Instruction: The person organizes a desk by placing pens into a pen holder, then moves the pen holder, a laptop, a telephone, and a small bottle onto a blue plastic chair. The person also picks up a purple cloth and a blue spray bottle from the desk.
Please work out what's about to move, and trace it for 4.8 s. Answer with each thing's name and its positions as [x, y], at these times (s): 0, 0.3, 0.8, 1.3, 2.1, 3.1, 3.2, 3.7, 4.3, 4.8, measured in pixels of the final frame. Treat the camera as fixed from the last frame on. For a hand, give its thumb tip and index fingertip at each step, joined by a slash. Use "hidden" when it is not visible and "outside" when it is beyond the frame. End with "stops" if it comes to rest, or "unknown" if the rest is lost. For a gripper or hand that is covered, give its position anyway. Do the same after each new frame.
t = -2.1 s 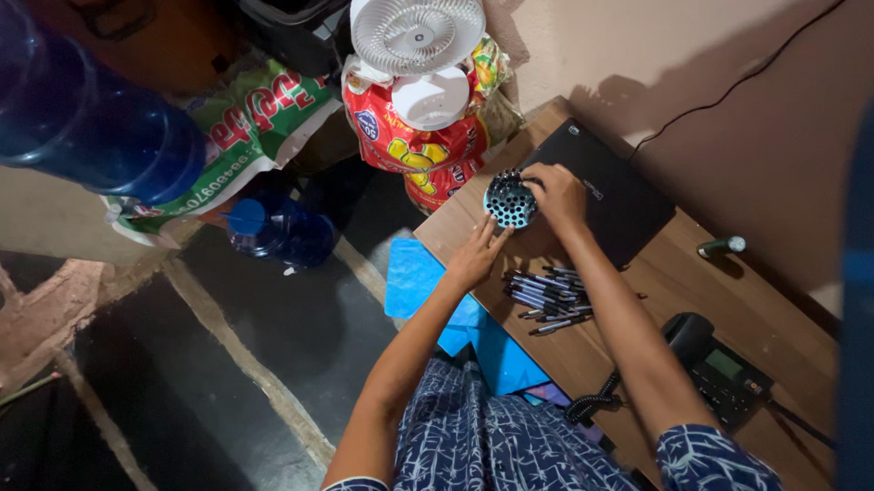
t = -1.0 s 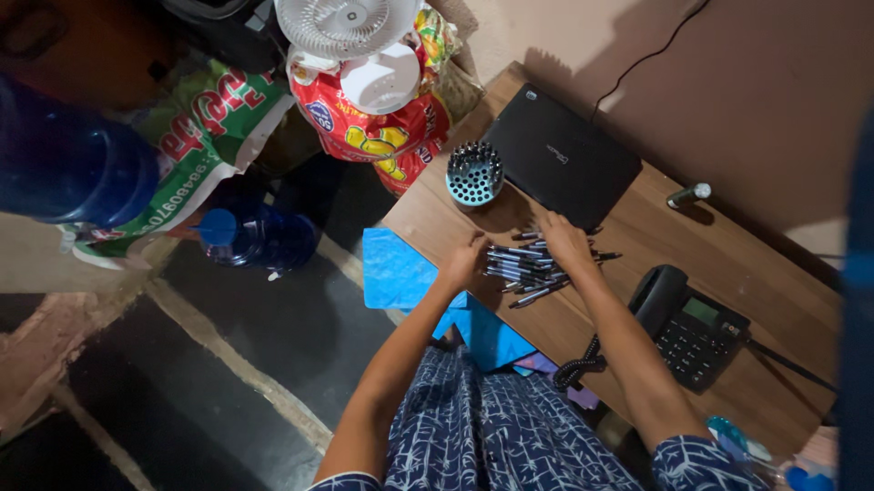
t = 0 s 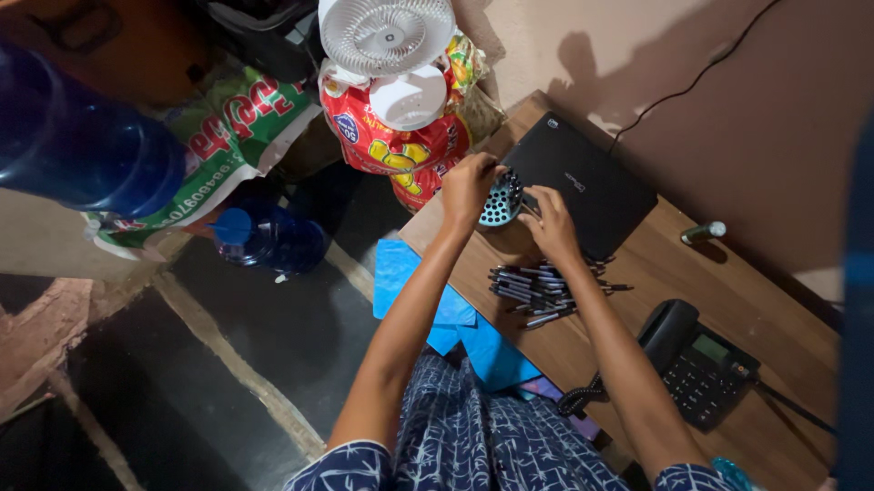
left hand: [504, 166]/[492, 159] [507, 167]/[495, 161] [511, 166]/[497, 164] [504, 174]/[497, 165] [490, 181]/[498, 169] [499, 175]/[497, 172] [499, 173]/[496, 172] [495, 175]/[496, 176] [491, 273]/[504, 246] [492, 264]/[496, 253]
right hand: [521, 215]/[528, 188] [522, 219]/[528, 195] [520, 220]/[530, 199] [521, 222]/[529, 199] [518, 224]/[526, 199] [502, 218]/[519, 178] [502, 217]/[519, 176] [501, 218]/[518, 178] [556, 262]/[553, 250] [545, 252]/[546, 241]

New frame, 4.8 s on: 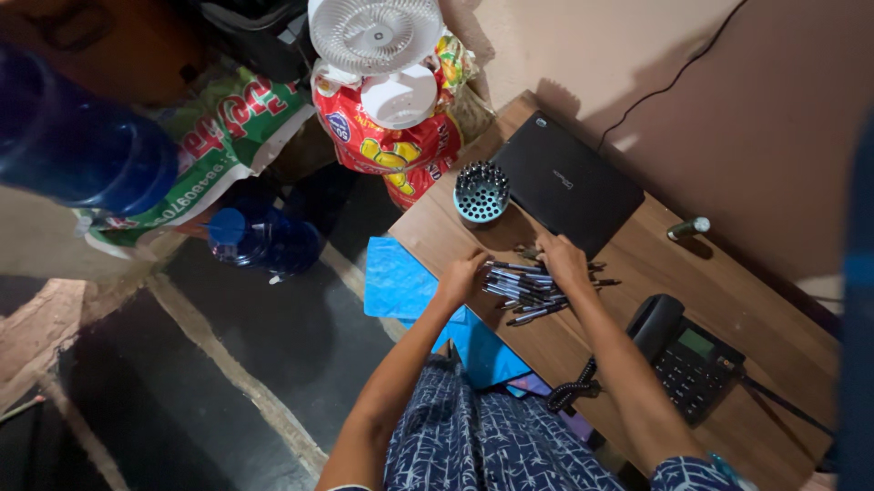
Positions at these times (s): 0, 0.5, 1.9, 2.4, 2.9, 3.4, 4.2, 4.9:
black and silver pen: [529, 251] [483, 201] [490, 198] hidden hidden hidden hidden hidden
black and silver pen: hidden hidden hidden [525, 271] [501, 234] [478, 198] [486, 204] [487, 203]
left hand: [488, 269]/[492, 257] [478, 199]/[469, 187] [490, 201]/[491, 194] [488, 281]/[492, 277] [493, 235]/[493, 229] [482, 199]/[482, 191] [488, 204]/[485, 198] [490, 204]/[489, 197]
right hand: [540, 255]/[541, 244] [493, 214]/[495, 202] [500, 228]/[510, 200] [536, 271]/[533, 261] [512, 239]/[512, 230] [515, 218]/[520, 204] [509, 231]/[514, 214] [507, 233]/[512, 218]

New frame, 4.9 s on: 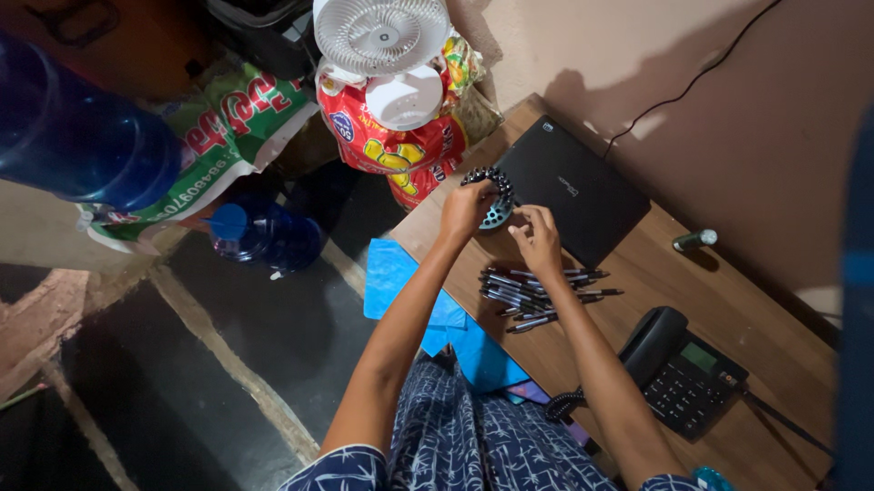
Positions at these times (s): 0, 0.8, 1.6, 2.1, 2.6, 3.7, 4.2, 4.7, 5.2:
black and silver pen: hidden [554, 265] [518, 223] [485, 192] [493, 203] hidden hidden hidden hidden
black and silver pen: hidden hidden hidden hidden hidden [560, 271] [556, 273] [513, 220] [506, 205]
left hand: [495, 197]/[494, 190] [498, 276]/[502, 268] [516, 229]/[513, 218] [489, 192]/[485, 187] [498, 201]/[495, 194] [511, 271]/[516, 267] [502, 279]/[507, 271] [514, 220]/[510, 212] [506, 208]/[508, 195]
right hand: [511, 227]/[517, 211] [556, 271]/[553, 259] [527, 228]/[524, 217] [528, 215]/[534, 200] [513, 230]/[519, 213] [566, 274]/[562, 263] [571, 272]/[566, 265] [521, 228]/[518, 218] [537, 227]/[540, 219]

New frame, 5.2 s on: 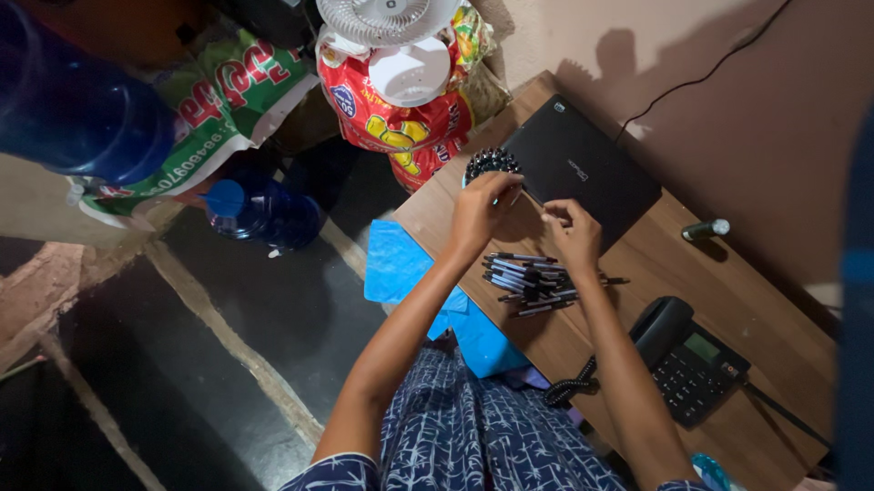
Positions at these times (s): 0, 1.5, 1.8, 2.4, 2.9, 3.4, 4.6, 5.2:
black and silver pen: hidden [510, 251] [502, 233] [465, 190] [415, 113] [415, 115] hidden hidden
left hand: [515, 193]/[518, 179] [472, 253]/[472, 244] [466, 249]/[464, 236] [443, 216]/[437, 205] [422, 209]/[425, 179] [421, 207]/[425, 178] [431, 223]/[436, 199] [430, 234]/[435, 209]
right hand: [545, 213]/[548, 205] [527, 254]/[525, 247] [509, 236]/[510, 229] [466, 186]/[470, 179] [421, 110]/[418, 106] [418, 119]/[418, 110] [482, 163]/[484, 158] [501, 213]/[503, 209]

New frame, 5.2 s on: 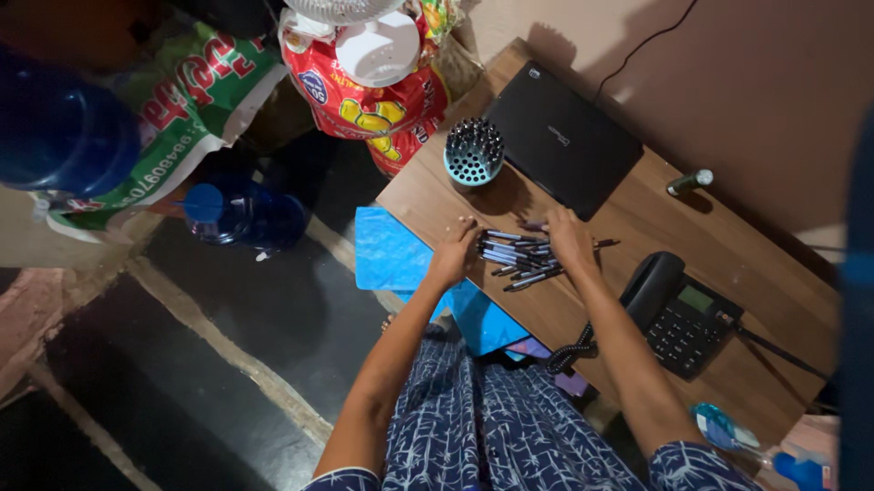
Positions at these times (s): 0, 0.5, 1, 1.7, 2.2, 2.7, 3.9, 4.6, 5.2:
black and silver pen: [537, 226] [495, 191] [475, 152] [473, 164] [475, 154] hidden hidden hidden hidden
left hand: [475, 251]/[479, 226] [486, 189]/[483, 180] [477, 155]/[472, 144] [471, 175]/[476, 166] [476, 159]/[475, 157] [473, 200]/[483, 185] [466, 162]/[458, 153] [468, 158]/[466, 141] [457, 178]/[467, 163]
right hand: [547, 224]/[550, 220] [506, 197]/[513, 182] [514, 187]/[529, 162] [512, 193]/[526, 169] [510, 194]/[522, 170] [520, 220]/[518, 211] [500, 188]/[505, 170] [498, 197]/[499, 182] [502, 204]/[504, 190]

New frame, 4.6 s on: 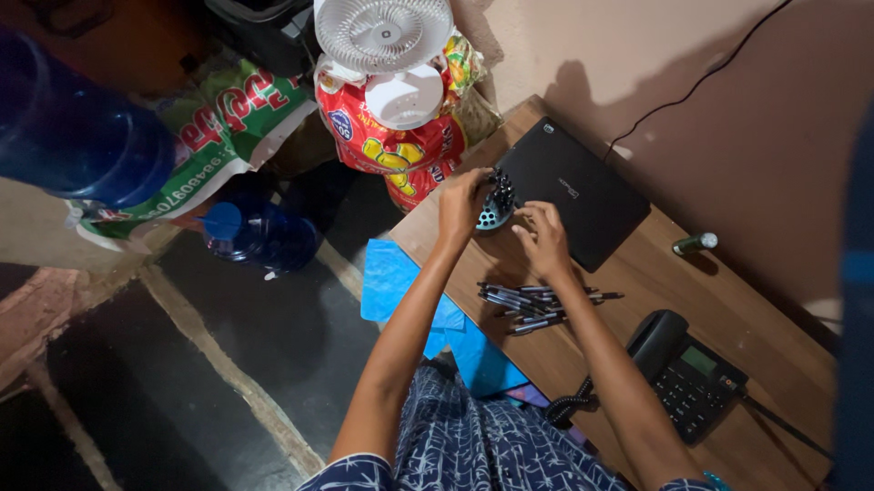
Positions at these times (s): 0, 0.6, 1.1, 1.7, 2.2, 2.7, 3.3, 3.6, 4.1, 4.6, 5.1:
black and silver pen: hidden hidden hidden [506, 263] [501, 264] [491, 211] [486, 182] [486, 185] [484, 198] hidden hidden
left hand: [489, 187]/[489, 171] [477, 205]/[488, 191] [468, 228]/[470, 206] [478, 273]/[476, 262] [492, 269]/[488, 255] [487, 209]/[486, 199] [488, 186]/[486, 176] [488, 194]/[488, 179] [485, 201]/[488, 196] [466, 241]/[467, 234] [470, 260]/[461, 243]
right hand: [515, 227]/[517, 213] [519, 233]/[521, 220] [516, 274]/[518, 261] [510, 273]/[513, 262] [509, 265]/[512, 256] [511, 227]/[518, 207] [507, 236]/[513, 209] [507, 238]/[514, 210] [506, 241]/[512, 215] [505, 273]/[506, 262] [497, 254]/[501, 246]

